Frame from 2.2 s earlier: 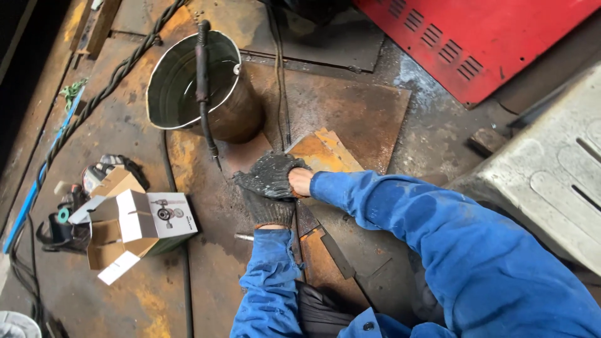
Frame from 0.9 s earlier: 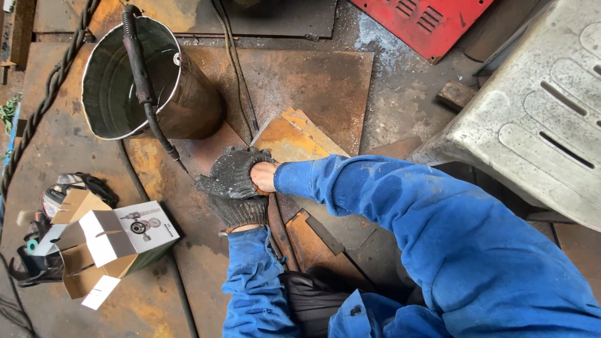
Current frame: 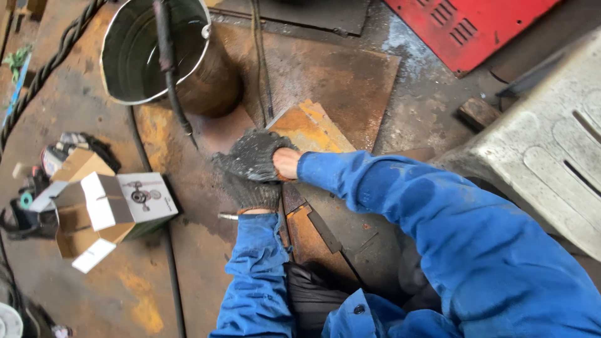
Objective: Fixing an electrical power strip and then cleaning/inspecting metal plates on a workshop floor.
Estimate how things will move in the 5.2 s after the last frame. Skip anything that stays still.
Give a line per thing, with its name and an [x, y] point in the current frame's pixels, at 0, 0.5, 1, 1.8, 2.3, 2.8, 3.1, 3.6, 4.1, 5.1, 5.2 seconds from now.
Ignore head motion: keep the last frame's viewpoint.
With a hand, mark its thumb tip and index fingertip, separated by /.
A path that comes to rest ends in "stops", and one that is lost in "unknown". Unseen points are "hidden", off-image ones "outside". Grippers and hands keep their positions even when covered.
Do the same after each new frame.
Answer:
left hand: [272, 153]/[264, 141] [221, 159]/[246, 138] [203, 161]/[240, 128] [206, 155]/[240, 125] [218, 153]/[235, 134] [230, 148]/[244, 134] [223, 147]/[244, 125] [215, 151]/[236, 128] [201, 155]/[232, 130] [216, 149]/[242, 128] [215, 151]/[241, 130]
right hand: [278, 166]/[269, 163] [294, 162]/[277, 158] [296, 158]/[278, 154] [248, 161]/[245, 154] [238, 161]/[227, 152] [213, 163]/[228, 159] [213, 163]/[231, 158] [217, 159]/[231, 154] [203, 159]/[230, 145] [222, 157]/[236, 150] [223, 160]/[237, 155]

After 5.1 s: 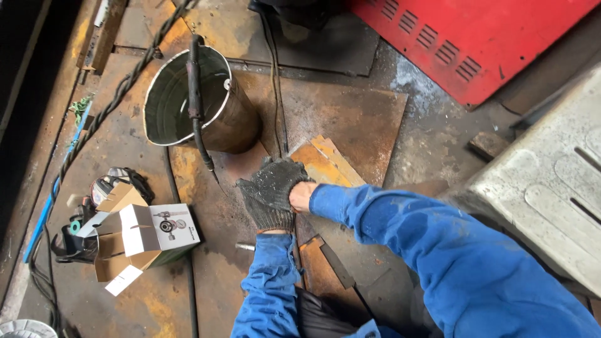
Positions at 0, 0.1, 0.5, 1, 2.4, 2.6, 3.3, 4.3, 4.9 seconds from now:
left hand: [246, 183]/[269, 164] [245, 185]/[269, 166] [244, 187]/[267, 169] [285, 180]/[276, 170] [287, 178]/[278, 170] [257, 181]/[277, 167] [229, 182]/[259, 160] [238, 176]/[265, 161] [246, 179]/[267, 170]
right hand: [251, 191]/[264, 184] [251, 193]/[264, 189] [249, 195]/[258, 190] [245, 191]/[261, 182] [247, 193]/[263, 189] [252, 191]/[251, 184] [266, 182]/[259, 175] [252, 184]/[268, 178] [280, 185]/[285, 187]

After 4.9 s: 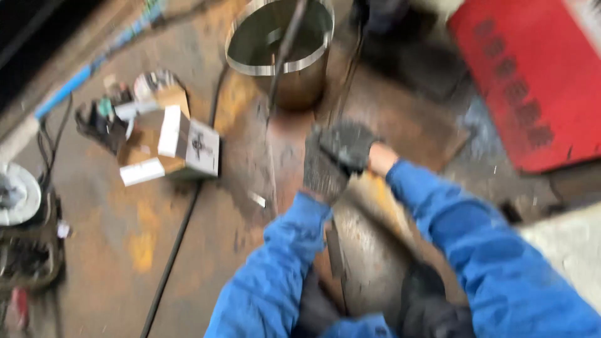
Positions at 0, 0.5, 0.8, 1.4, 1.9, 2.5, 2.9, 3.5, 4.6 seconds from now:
left hand: [317, 126]/[342, 127] [318, 126]/[343, 121] [311, 124]/[350, 119] [315, 125]/[354, 120] [320, 124]/[353, 131] [321, 124]/[358, 125] [324, 124]/[359, 130] [324, 124]/[359, 124] [316, 124]/[348, 119]
right hand: [342, 148]/[342, 152] [327, 143]/[333, 142] [332, 140]/[332, 138] [330, 138]/[335, 141] [356, 149]/[350, 142] [357, 148]/[351, 136] [356, 147]/[350, 139] [357, 145]/[353, 147] [338, 142]/[331, 135]

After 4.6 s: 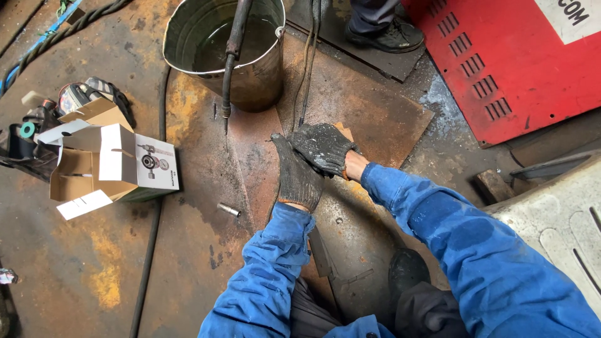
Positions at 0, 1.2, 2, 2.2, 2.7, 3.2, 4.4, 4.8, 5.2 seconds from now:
left hand: [275, 136]/[308, 127] [275, 137]/[307, 126] [277, 136]/[310, 127] [278, 136]/[310, 127] [279, 137]/[309, 126] [279, 136]/[312, 129] [324, 150]/[331, 142] [479, 204]/[504, 220] [378, 144]/[405, 152]
right hand: [301, 150]/[294, 143] [300, 147]/[294, 142] [295, 137]/[305, 151] [295, 137]/[306, 152] [295, 140]/[303, 146] [297, 143]/[304, 148] [305, 157]/[317, 170] [265, 137]/[263, 136] [281, 143]/[278, 137]

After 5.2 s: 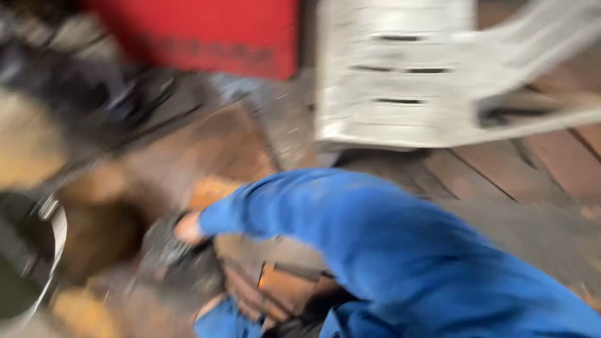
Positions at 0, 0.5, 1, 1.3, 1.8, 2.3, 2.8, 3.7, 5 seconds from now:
left hand: [224, 189]/[247, 169] [129, 280]/[157, 230] [125, 285]/[153, 233] [128, 286]/[155, 232] [125, 285]/[143, 241] [129, 283]/[147, 239] [129, 282]/[152, 233] [126, 285]/[147, 239] [124, 285]/[143, 241]
right hand: [190, 248]/[184, 246] [157, 259]/[159, 259] [156, 261]/[161, 260] [159, 258]/[166, 257] [148, 266]/[171, 253] [150, 263]/[170, 251] [149, 264]/[167, 255] [191, 235]/[179, 229] [177, 246]/[166, 242]

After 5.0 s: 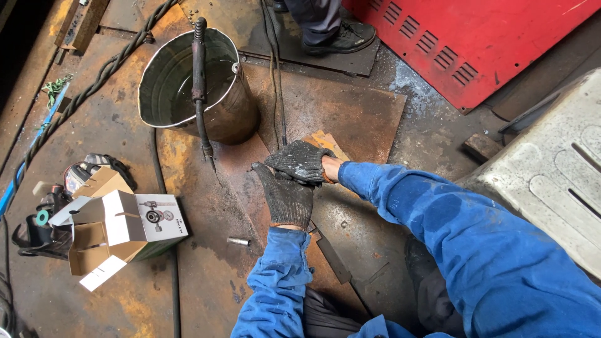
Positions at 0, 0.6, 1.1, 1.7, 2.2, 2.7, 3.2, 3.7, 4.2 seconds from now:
right hand: [293, 169]/[285, 159] [278, 167]/[273, 162] [280, 166]/[268, 161] [270, 163]/[287, 179] [281, 169]/[282, 167] [277, 168]/[275, 165] [276, 171]/[269, 165] [275, 170]/[276, 167] [270, 170]/[274, 169]

